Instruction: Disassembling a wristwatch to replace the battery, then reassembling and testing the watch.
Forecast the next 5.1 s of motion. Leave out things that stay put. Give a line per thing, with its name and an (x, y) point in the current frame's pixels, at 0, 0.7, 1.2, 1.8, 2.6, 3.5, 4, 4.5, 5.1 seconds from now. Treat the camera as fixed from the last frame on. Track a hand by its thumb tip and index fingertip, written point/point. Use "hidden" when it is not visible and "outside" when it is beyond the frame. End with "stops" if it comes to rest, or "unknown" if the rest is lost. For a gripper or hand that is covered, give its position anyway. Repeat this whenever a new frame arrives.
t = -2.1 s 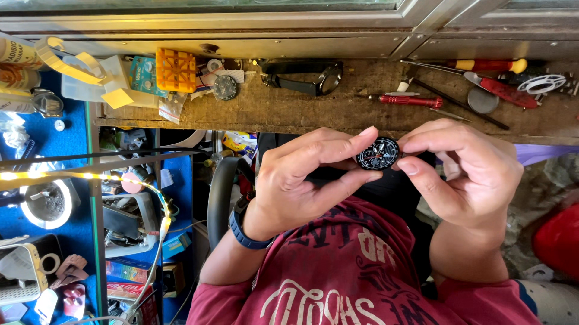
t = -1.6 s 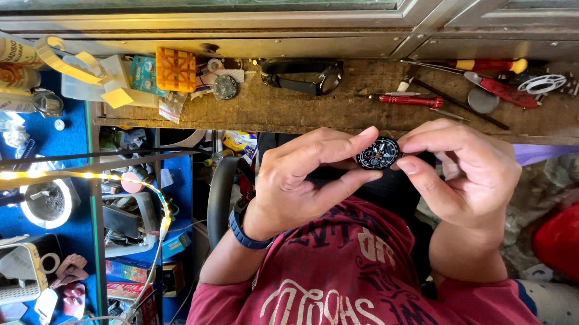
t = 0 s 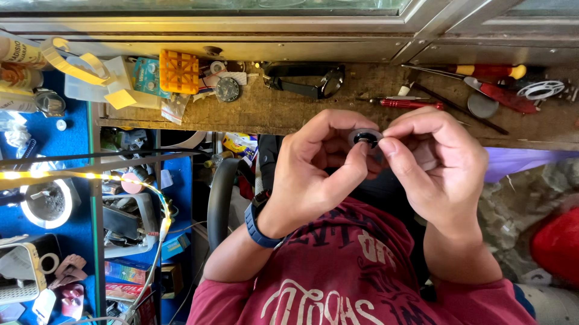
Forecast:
black watch dial with movement: (365, 140) (362, 143) (357, 142) (351, 143) (309, 113) (303, 134) stops
black wristwatch case with strap: (330, 83) (330, 83) (330, 83) (330, 83) (330, 83) (326, 92) (325, 157) (303, 158) (255, 158)
left hand: (366, 149)/(370, 135) (366, 151)/(367, 141) (364, 152)/(365, 141) (356, 154)/(362, 144) (307, 124)/(324, 113) (280, 132)/(280, 114) (288, 154)/(324, 113) (266, 147)/(304, 125) (218, 154)/(260, 118)
right hand: (386, 139)/(394, 138) (380, 146)/(390, 141) (377, 145)/(387, 143) (378, 153)/(387, 148) (377, 117)/(379, 116) (316, 99)/(320, 87) (348, 186)/(350, 166) (353, 206)/(342, 198) (340, 134)/(342, 116)

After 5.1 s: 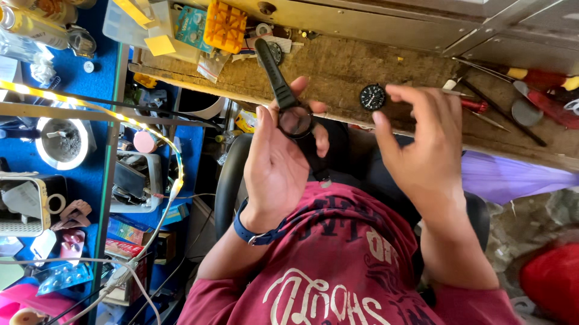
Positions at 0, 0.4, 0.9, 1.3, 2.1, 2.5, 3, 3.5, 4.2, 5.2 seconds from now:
black watch dial with movement: (373, 97) (366, 95) (422, 83) (390, 123) (359, 127) (355, 126) (372, 125) (379, 117) (359, 106) (361, 103)
black wristwatch case with strap: (295, 121) (309, 121) (327, 112) (359, 122) (363, 124) (364, 125) (370, 124) (358, 127) (340, 123) (352, 124)
left hand: (260, 109)/(305, 81) (270, 114)/(318, 77) (289, 102)/(341, 71) (329, 106)/(378, 84) (337, 119)/(378, 82) (336, 125)/(375, 80) (354, 132)/(378, 80) (355, 128)/(368, 85) (335, 127)/(352, 105) (346, 130)/(363, 107)
right hand: (380, 114)/(388, 94) (368, 106)/(377, 84) (429, 92)/(439, 64) (392, 132)/(408, 98) (370, 142)/(384, 112) (369, 140)/(382, 105) (371, 126)/(380, 114) (467, 96)/(468, 95) (425, 98)/(426, 95) (401, 132)/(411, 130)

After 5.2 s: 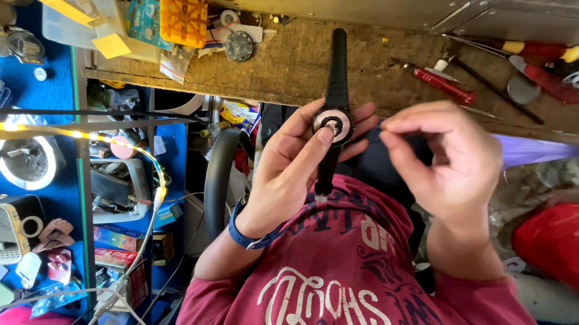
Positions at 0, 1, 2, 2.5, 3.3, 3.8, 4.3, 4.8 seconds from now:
black watch dial with movement: (332, 125) (335, 130) (341, 133) (343, 134) (356, 137) (363, 136) (368, 133) (371, 133)
black wristwatch case with strap: (333, 125) (336, 130) (341, 133) (344, 135) (356, 137) (363, 136) (369, 134) (372, 134)
watch crown and stem: (380, 128) (367, 134) (367, 135) (368, 136) (379, 137) (383, 136) (389, 137) (391, 138)
left hand: (327, 133)/(344, 103) (330, 138)/(350, 104) (333, 140)/(353, 105) (339, 142)/(358, 107) (351, 145)/(372, 109) (358, 142)/(380, 109) (366, 140)/(387, 107) (367, 141)/(390, 107)
right hand: (388, 128)/(399, 125) (377, 135)/(393, 138) (371, 137)/(391, 137) (371, 138)/(393, 138) (384, 142)/(408, 136) (388, 141)/(412, 130) (393, 140)/(418, 131) (395, 140)/(423, 128)

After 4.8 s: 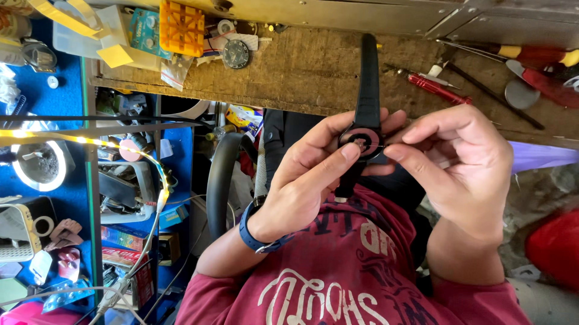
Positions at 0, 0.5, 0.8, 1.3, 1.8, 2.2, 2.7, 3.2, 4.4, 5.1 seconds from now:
black watch dial with movement: (360, 142) (358, 142) (359, 142) (363, 143) (361, 144) (362, 148) (361, 143) (327, 131) (359, 139) (364, 142)
black wristwatch case with strap: (361, 143) (359, 142) (360, 143) (364, 144) (361, 145) (363, 149) (361, 144) (327, 131) (359, 139) (365, 140)
white plastic spacer ring: (573, 84) (573, 84) (573, 84) (573, 84) (573, 84) (573, 84) (573, 84) (573, 84) (404, 149) (365, 140)
left hand: (355, 150)/(379, 116) (353, 149)/(378, 117) (356, 150)/(379, 115) (358, 151)/(380, 119) (357, 150)/(376, 119) (356, 155)/(383, 122) (356, 152)/(381, 120) (330, 142)/(338, 104) (347, 149)/(373, 108) (358, 155)/(368, 113)
right hand: (388, 147)/(416, 136) (391, 146)/(418, 140) (392, 147)/(419, 140) (388, 149)/(412, 137) (390, 149)/(392, 140) (389, 155)/(395, 142) (384, 149)/(390, 141) (513, 94)/(513, 89) (412, 150)/(439, 131) (370, 149)/(394, 123)

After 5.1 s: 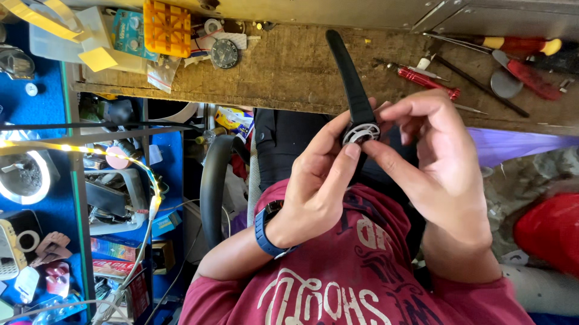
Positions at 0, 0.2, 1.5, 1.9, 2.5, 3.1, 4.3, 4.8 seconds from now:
black watch dial with movement: (361, 136) (360, 137) (358, 134) (354, 135) (361, 137) hidden hidden (339, 129)
black wristwatch case with strap: (361, 134) (360, 134) (357, 132) (353, 134) (360, 135) (368, 133) (362, 132) (339, 127)
white plastic spacer ring: (361, 134) (360, 134) (358, 132) (354, 134) (361, 134) (370, 130) (366, 132) (346, 125)
left hand: (355, 149)/(362, 107) (356, 147)/(361, 107) (354, 135)/(359, 108) (358, 135)/(370, 103) (361, 138)/(372, 102) (366, 137)/(383, 108) (368, 140)/(375, 115) (352, 132)/(352, 109)
right hand: (366, 143)/(390, 115) (365, 145)/(387, 111) (381, 140)/(385, 121) (377, 143)/(385, 134) (375, 142)/(387, 126) (378, 133)/(391, 124) (367, 143)/(383, 126) (517, 94)/(523, 87)

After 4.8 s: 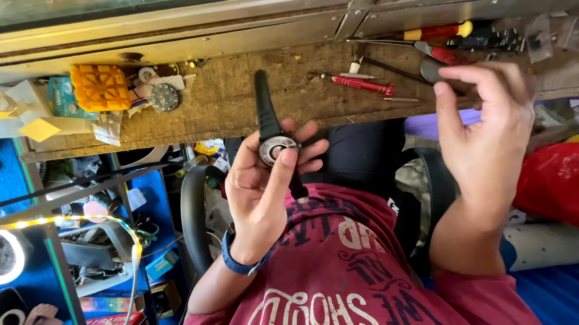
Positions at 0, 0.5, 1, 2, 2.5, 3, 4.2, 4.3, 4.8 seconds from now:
black wristwatch case with strap: (279, 150) (280, 150) (271, 152) (282, 154) (281, 151) (277, 151) (297, 154) (298, 158) (282, 172)
round metal case back: (432, 70) (426, 71) (443, 63) (332, 148) (327, 144) (316, 147) (296, 157) (296, 162) hidden
left hand: (290, 153)/(288, 130) (283, 158)/(287, 125) (276, 158)/(284, 124) (276, 171)/(285, 124) (275, 171)/(283, 121) (273, 180)/(275, 116) (280, 174)/(294, 136) (283, 176)/(302, 140) (269, 183)/(289, 177)
right hand: (442, 82)/(444, 75) (435, 74)/(440, 76) (468, 71)/(464, 67) (343, 149)/(351, 130) (344, 141)/(348, 133) (323, 155)/(330, 116) (309, 157)/(318, 139) (310, 162)/(320, 143) (305, 182)/(308, 157)

